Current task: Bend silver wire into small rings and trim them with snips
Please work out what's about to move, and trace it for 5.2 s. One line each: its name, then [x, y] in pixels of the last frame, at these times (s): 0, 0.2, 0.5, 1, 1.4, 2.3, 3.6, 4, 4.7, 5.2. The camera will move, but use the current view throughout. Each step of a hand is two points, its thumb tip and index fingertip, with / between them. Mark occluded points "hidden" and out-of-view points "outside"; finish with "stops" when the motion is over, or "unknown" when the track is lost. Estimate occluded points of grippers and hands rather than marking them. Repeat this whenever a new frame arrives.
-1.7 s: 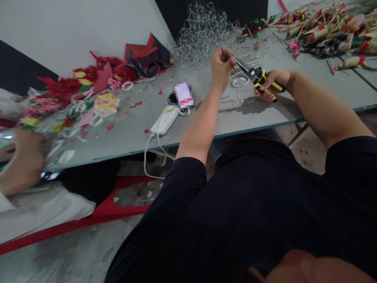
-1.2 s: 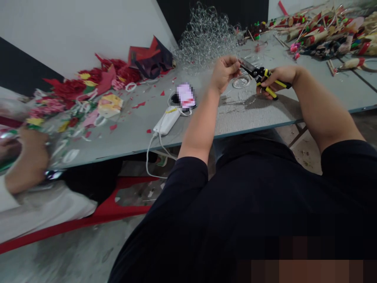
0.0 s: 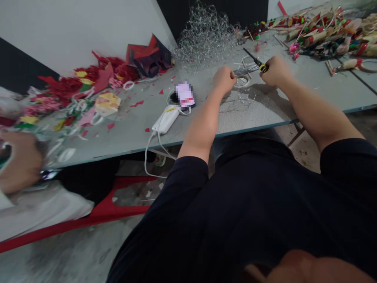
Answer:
yellow and black pliers: [262, 67] [262, 67] [261, 67] [256, 69] [259, 71] [265, 73] [282, 76] stops
short silver wire strand: [237, 76] [237, 75] [238, 70] [233, 58] [234, 56] [236, 38] [248, 69] [244, 70] [244, 75] [242, 76]
left hand: [247, 80]/[240, 79] [247, 81]/[240, 80] [244, 80]/[238, 80] [242, 51]/[236, 62] [239, 52]/[235, 62] [239, 49]/[234, 61] [241, 86]/[238, 85] [239, 79]/[234, 78] [247, 78]/[238, 81] [242, 79]/[236, 81]
right hand: [264, 75]/[264, 76] [263, 76]/[265, 75] [263, 78]/[265, 76] [260, 79]/[258, 77] [256, 85]/[260, 83] [263, 86]/[258, 86] [249, 65]/[257, 68] [249, 70]/[254, 73] [243, 79]/[248, 78] [244, 76]/[245, 80]

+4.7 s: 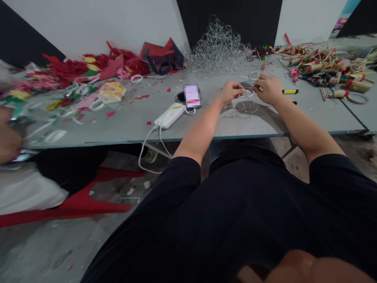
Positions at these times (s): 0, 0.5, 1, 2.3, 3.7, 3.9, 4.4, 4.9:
silver wire ring frame: [249, 107] [249, 107] [249, 107] [249, 107] [248, 100] [247, 100] [249, 101] [248, 95]
left hand: [252, 91]/[243, 93] [247, 91]/[242, 92] [245, 95]/[242, 96] [248, 93]/[242, 91] [249, 84]/[243, 91] [248, 84]/[242, 92] [253, 85]/[244, 90] [245, 100]/[242, 98]
right hand: [248, 91]/[253, 91] [249, 89]/[249, 92] [245, 90]/[248, 91] [250, 86]/[252, 91] [237, 87]/[244, 91] [239, 89]/[244, 92] [244, 95]/[252, 93] [244, 89]/[256, 89]

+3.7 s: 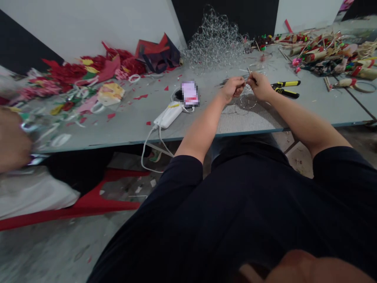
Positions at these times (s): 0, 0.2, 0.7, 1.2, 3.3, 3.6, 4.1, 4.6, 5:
silver wire ring frame: [247, 94] [247, 95] [248, 95] [247, 89] [244, 86] stops
left hand: [248, 78]/[242, 86] [247, 77]/[241, 86] [252, 78]/[243, 84] [245, 94]/[241, 93] [240, 89]/[239, 83] stops
right hand: [236, 82]/[243, 85] [238, 83]/[243, 86] [243, 90]/[252, 87] [244, 83]/[256, 83] [238, 83]/[249, 83] [242, 83]/[254, 82] [239, 86]/[253, 83] [244, 86]/[255, 84] [245, 83]/[256, 83]

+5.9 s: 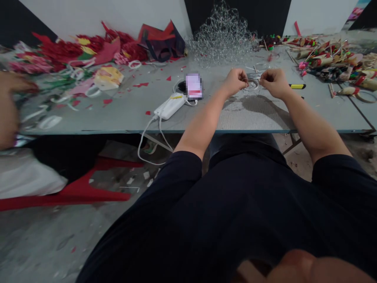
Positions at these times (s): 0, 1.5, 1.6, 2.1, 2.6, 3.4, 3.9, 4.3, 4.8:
yellow and black pliers: [290, 89] [290, 89] [290, 89] [290, 89] [290, 89] [282, 87] [275, 85] [268, 82] [263, 84]
silver wire ring frame: [253, 85] [248, 89] [248, 89] [249, 90] [247, 91] [238, 93] [239, 93] stops
right hand: [251, 83]/[262, 83] [248, 88]/[254, 86] [249, 89]/[254, 87] [247, 88]/[252, 86] [243, 91]/[251, 89] [275, 97]/[280, 84] unknown

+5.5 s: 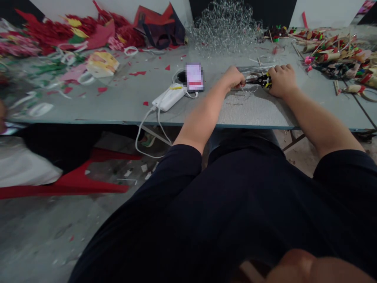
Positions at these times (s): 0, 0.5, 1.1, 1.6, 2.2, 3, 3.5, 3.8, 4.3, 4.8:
yellow and black pliers: [266, 80] [266, 81] [266, 81] [274, 73] [294, 85] stops
silver wire ring frame: [244, 89] [244, 89] [243, 89] [243, 88] [242, 85] [253, 81] [255, 83] [255, 82] [258, 82] [258, 80]
left hand: [245, 87]/[243, 80] [248, 86]/[242, 80] [249, 86]/[243, 81] [247, 87]/[243, 81] [248, 81]/[243, 80] [248, 77]/[250, 80] [249, 83]/[252, 83] [251, 83]/[252, 82] [252, 84]/[254, 83] [256, 83]/[255, 81]
right hand: [257, 87]/[262, 78] [258, 85]/[264, 79] [266, 88]/[267, 80] [272, 82]/[272, 74] [260, 70]/[266, 75] [249, 76]/[254, 83] [251, 74]/[258, 78] [252, 79]/[255, 75] [257, 71]/[265, 72] [254, 75]/[265, 74]

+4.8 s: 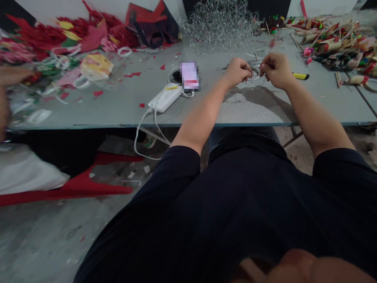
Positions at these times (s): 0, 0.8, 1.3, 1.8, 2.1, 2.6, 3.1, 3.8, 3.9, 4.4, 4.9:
left hand: [253, 78]/[252, 76] [250, 78]/[250, 76] [251, 77]/[251, 76] [255, 77]/[251, 78] [256, 78]/[251, 78] [250, 79]/[250, 79] [252, 72]/[253, 68] [247, 63]/[255, 68] [249, 64]/[254, 69] [255, 66]/[253, 71] [256, 71]/[254, 75]
right hand: [250, 70]/[262, 69] [253, 70]/[263, 73] [253, 72]/[262, 72] [250, 74]/[263, 73] [252, 76]/[263, 75] [251, 76]/[262, 74] [249, 73]/[261, 71] [251, 68]/[262, 68] [254, 69]/[262, 69] [249, 70]/[260, 70] [241, 73]/[246, 65]

